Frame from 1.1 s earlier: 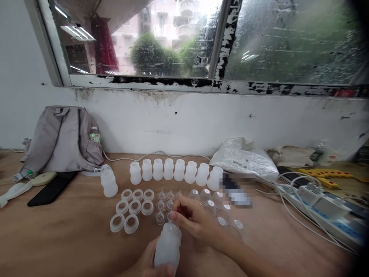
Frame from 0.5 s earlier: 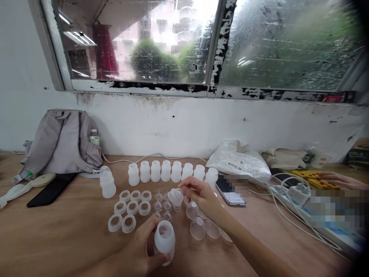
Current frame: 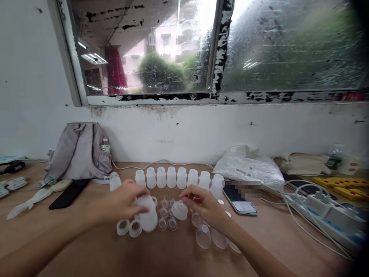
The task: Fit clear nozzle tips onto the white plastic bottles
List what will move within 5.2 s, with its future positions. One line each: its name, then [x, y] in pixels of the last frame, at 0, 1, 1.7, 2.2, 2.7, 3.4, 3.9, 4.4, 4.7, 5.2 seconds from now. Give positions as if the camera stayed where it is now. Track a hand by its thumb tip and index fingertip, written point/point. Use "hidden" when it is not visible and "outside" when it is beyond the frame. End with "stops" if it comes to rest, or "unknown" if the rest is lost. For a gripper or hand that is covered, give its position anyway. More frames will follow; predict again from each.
white plastic bottle: [147, 213] [129, 184] stops
white plastic bottle: [115, 185] [115, 185] [115, 185] [115, 185] [115, 185] [116, 187] [169, 253] [162, 254] [161, 258] [162, 265]
white screw ring: [179, 211] [171, 248] [166, 240] [154, 238] [149, 230] stops
clear nozzle tip: [181, 204] [173, 242] [168, 236] [182, 223] stops
white screw ring: [114, 178] [114, 178] [114, 178] [114, 178] [114, 178] [113, 180] [178, 238] [175, 236] stops
clear nozzle tip: [114, 175] [114, 175] [114, 175] [114, 175] [114, 175] [112, 175] [139, 194] [180, 225] [181, 223] [179, 226]
clear dome cap: [114, 176] [114, 176] [114, 176] [114, 176] [114, 176] [113, 176] [184, 228] [210, 186] [219, 205] [219, 205]
left hand: [150, 207]/[151, 198] [142, 169]/[140, 161] [167, 249]/[167, 227] [157, 244]/[159, 239] [143, 211]/[143, 205] [124, 189]/[112, 182] [174, 269]/[182, 252] [168, 248]/[181, 247] [170, 247]/[180, 242] [170, 252]/[179, 234]
right hand: [183, 197]/[180, 198] [175, 249]/[170, 237] [178, 245]/[169, 234] [183, 225]/[183, 220] [183, 224]/[182, 219] [179, 207]/[175, 198] [175, 219]/[192, 232] [211, 175]/[216, 190] [236, 190]/[237, 191] [232, 201]/[232, 197]

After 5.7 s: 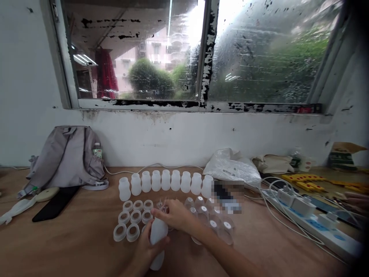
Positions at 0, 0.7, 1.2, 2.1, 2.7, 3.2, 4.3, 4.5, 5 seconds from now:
white plastic bottle: [157, 242] [143, 250] [142, 239] [110, 197] stops
white screw ring: [160, 220] [156, 218] [157, 213] [166, 200] [161, 209] [153, 220] [110, 221] stops
clear nozzle tip: [162, 209] [160, 208] [162, 205] [169, 193] [164, 204] [157, 216] [162, 236] [161, 236] [162, 240]
left hand: [169, 237]/[164, 222] [144, 234]/[160, 239] [144, 228]/[160, 226] [116, 196]/[111, 189] [143, 217]/[138, 190] [154, 230]/[156, 212] [113, 224]/[111, 218] [114, 223]/[110, 213] [111, 215]/[111, 205]
right hand: [153, 211]/[165, 217] [163, 206]/[161, 200] [165, 199]/[164, 202] [169, 189]/[169, 190] [167, 199]/[164, 201] [157, 221]/[157, 215] [166, 244]/[160, 236] [166, 241]/[159, 230] [229, 198]/[225, 195]

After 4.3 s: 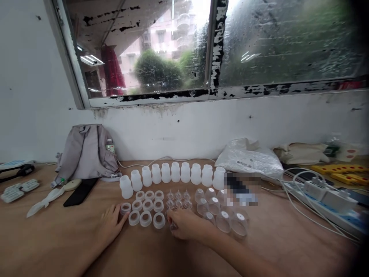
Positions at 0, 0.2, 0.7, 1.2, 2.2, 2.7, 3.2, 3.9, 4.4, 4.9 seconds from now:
white screw ring: [159, 221] [159, 221] [159, 221] hidden hidden hidden [158, 222] [170, 232] [171, 238] [177, 225]
left hand: [128, 211]/[126, 206] [129, 211]/[125, 202] [126, 203]/[125, 194] [174, 206]/[176, 201] [172, 212]/[174, 211] [163, 206]/[166, 205] [158, 231]/[159, 214] [170, 244]/[170, 224] [173, 230]/[170, 227] [172, 210]/[173, 209]
right hand: [177, 232]/[171, 224] [176, 228]/[170, 218] [243, 191]/[239, 188] [242, 194]/[241, 191] [196, 244]/[191, 244] [180, 233]/[176, 233] [176, 232]/[175, 224] [186, 226]/[177, 217] [186, 229]/[176, 219] [183, 225]/[182, 222]

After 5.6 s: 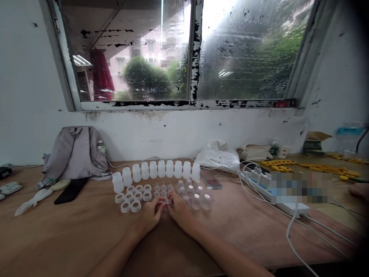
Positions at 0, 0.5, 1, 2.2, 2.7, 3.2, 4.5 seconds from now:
white plastic bottle: [118, 182] [118, 182] [118, 182] hidden [150, 191] [151, 191] [154, 194]
white screw ring: [165, 204] [167, 204] [159, 202] [158, 200] [165, 191] [164, 192] [166, 197]
clear nozzle tip: [165, 201] [168, 201] [163, 201] [164, 200] [170, 191] [170, 192] [172, 198]
left hand: [165, 204]/[167, 202] [165, 209]/[167, 202] [156, 198]/[160, 196] unknown
right hand: [171, 204]/[168, 201] [172, 204]/[167, 199] [167, 200]/[164, 201] [169, 200]/[166, 201] [175, 193]/[172, 192] [173, 193]/[172, 197] [171, 198]/[171, 193]

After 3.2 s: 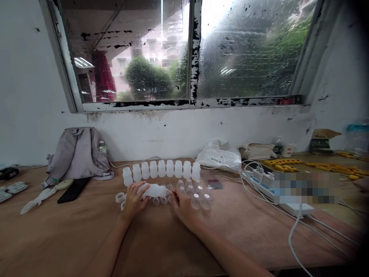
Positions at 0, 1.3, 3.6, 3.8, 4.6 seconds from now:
white plastic bottle: [150, 191] [154, 194] hidden hidden [158, 207]
white screw ring: [163, 192] [164, 196] hidden hidden [171, 198]
right hand: [172, 193]/[171, 197] [170, 198]/[170, 193] [182, 183]/[180, 182] [182, 180]/[180, 182] [179, 189]/[177, 186]

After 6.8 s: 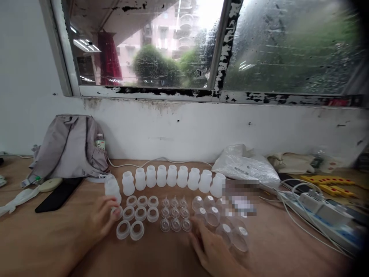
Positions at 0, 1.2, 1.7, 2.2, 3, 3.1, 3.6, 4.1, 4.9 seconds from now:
white plastic bottle: [128, 184] [128, 184] [128, 184] [128, 184] [128, 184] [128, 184] [128, 182] [143, 199] [178, 229]
clear nozzle tip: [186, 225] [185, 226] [181, 247] [187, 232] [186, 233] [186, 235] [188, 228] [193, 218] [200, 222]
white screw ring: [137, 230] [176, 252] [178, 252] [187, 239] [187, 239] [187, 240] [186, 232] [189, 220] [193, 225]
left hand: [118, 211]/[119, 208] outside/[184, 239] [179, 239]/[179, 249] [184, 252]/[185, 241] [181, 257]/[185, 246] [183, 256]/[186, 247] [132, 189]/[128, 174] [152, 209]/[153, 202] [193, 256]/[185, 227]
right hand: [193, 235]/[188, 222] [191, 233]/[185, 227] [188, 258]/[181, 248] [196, 241]/[195, 242] [193, 240]/[189, 236] [193, 241]/[185, 230] [198, 242]/[185, 227] [202, 232]/[193, 209] [206, 230]/[199, 216]

